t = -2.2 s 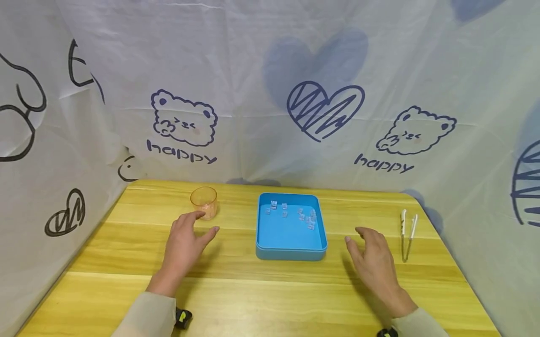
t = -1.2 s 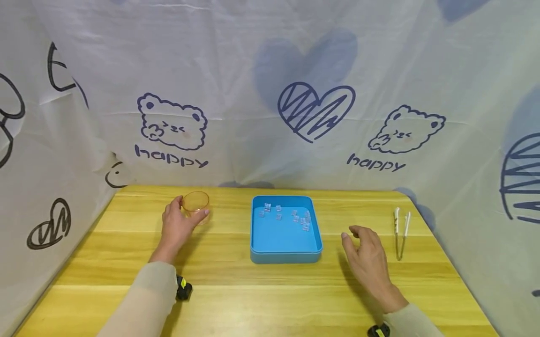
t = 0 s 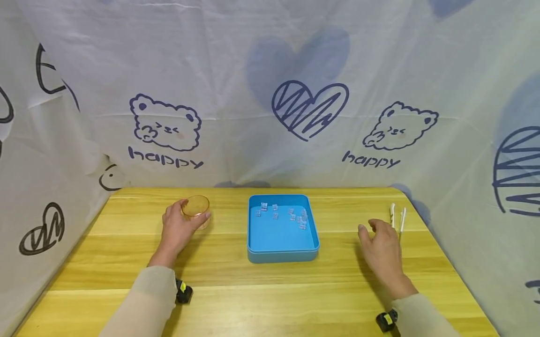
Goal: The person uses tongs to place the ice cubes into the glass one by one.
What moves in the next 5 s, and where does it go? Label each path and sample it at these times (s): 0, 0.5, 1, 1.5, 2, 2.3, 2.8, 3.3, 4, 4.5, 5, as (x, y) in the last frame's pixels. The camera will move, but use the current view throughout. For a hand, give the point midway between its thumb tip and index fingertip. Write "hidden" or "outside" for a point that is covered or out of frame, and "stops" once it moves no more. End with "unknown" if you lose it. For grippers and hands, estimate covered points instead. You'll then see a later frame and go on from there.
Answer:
amber transparent glass: (197, 209) (198, 211) (199, 212) (201, 216) (204, 221) (208, 228) (217, 241) (231, 261) (242, 265) stops
left hand: (199, 204) (200, 206) (202, 208) (204, 211) (209, 216) (212, 221) (221, 235) (233, 255) (242, 259) stops
right hand: (359, 221) (383, 225) (390, 233) (387, 236) stops

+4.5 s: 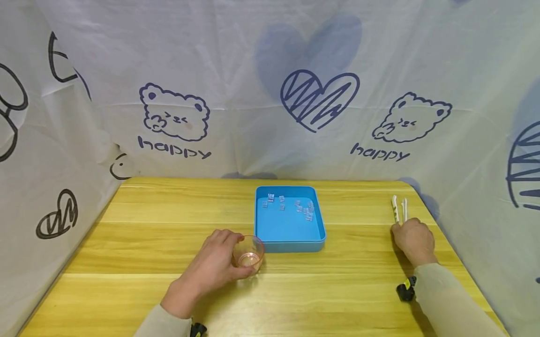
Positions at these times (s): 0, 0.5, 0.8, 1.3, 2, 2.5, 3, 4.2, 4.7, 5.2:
white-tipped tongs: (401, 215) (400, 215) (401, 216) (386, 204) (325, 199) (306, 211) (297, 209) (293, 213) stops
right hand: (392, 227) (392, 228) (394, 227) (387, 215) (334, 212) (317, 218) (306, 216) stops

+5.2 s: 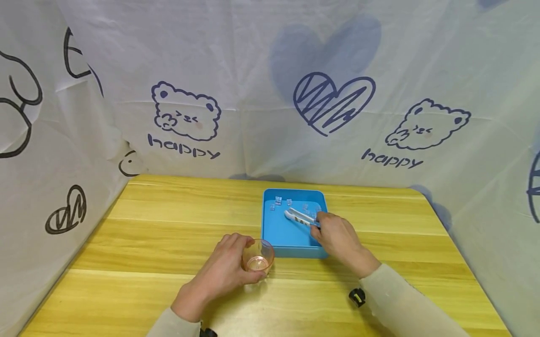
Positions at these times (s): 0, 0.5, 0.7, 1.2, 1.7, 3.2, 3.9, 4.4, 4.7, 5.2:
white-tipped tongs: (302, 218) (304, 217) (307, 218) (309, 218) (309, 223) (287, 257) stops
clear ice cube: (289, 212) (290, 211) (292, 211) (291, 209) (289, 210) (262, 248) stops
right hand: (313, 225) (316, 226) (317, 227) (321, 229) (322, 231) (303, 263) stops

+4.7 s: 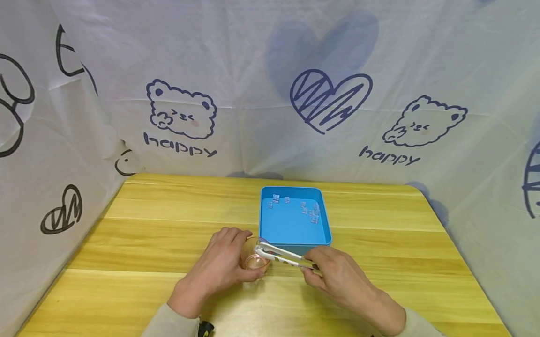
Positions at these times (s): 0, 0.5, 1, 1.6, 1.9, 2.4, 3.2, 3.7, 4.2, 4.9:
white-tipped tongs: (284, 256) (284, 255) (284, 255) (288, 251) (303, 226) (309, 212) (286, 209) (285, 208) (284, 209) (290, 214)
clear ice cube: (260, 246) (260, 246) (255, 263) stops
right hand: (301, 262) (300, 262) (301, 261) (306, 256) (318, 234) (321, 218) (299, 215) (297, 213) (296, 215) (302, 219)

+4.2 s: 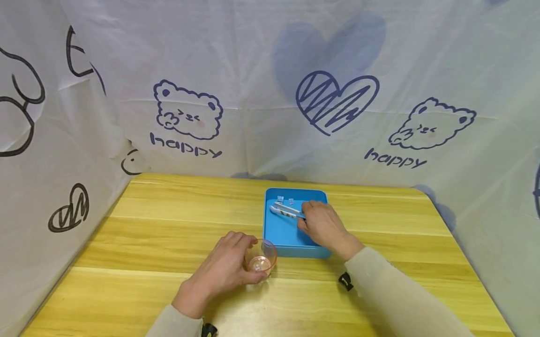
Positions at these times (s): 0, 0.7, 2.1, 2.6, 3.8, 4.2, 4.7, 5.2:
white-tipped tongs: (289, 211) (294, 215) (287, 249) (286, 255) (286, 255) (286, 255) (286, 255) (298, 236)
clear ice cube: (274, 206) (280, 209) (263, 240) hidden hidden hidden hidden hidden
right hand: (301, 217) (306, 221) (306, 255) (303, 260) (304, 261) (303, 261) (303, 261) (314, 243)

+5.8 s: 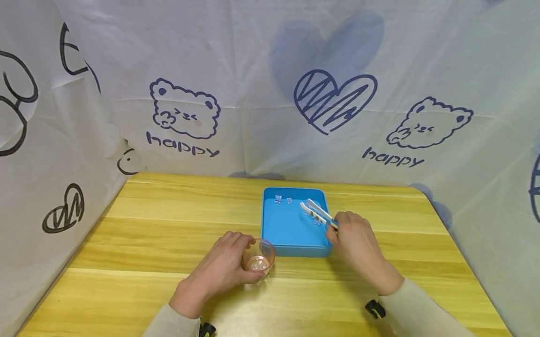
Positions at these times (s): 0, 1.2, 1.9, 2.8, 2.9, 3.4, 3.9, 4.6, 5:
white-tipped tongs: (319, 213) (312, 219) (310, 221) (309, 223) (308, 223) (303, 226) (298, 232) (283, 258) (284, 259)
clear ice cube: hidden (303, 212) (299, 214) (294, 213) (293, 213) (285, 215) (278, 220) (260, 248) (260, 250)
right hand: (330, 226) (322, 227) (320, 231) (321, 232) (321, 233) (317, 236) (313, 241) (300, 263) (300, 265)

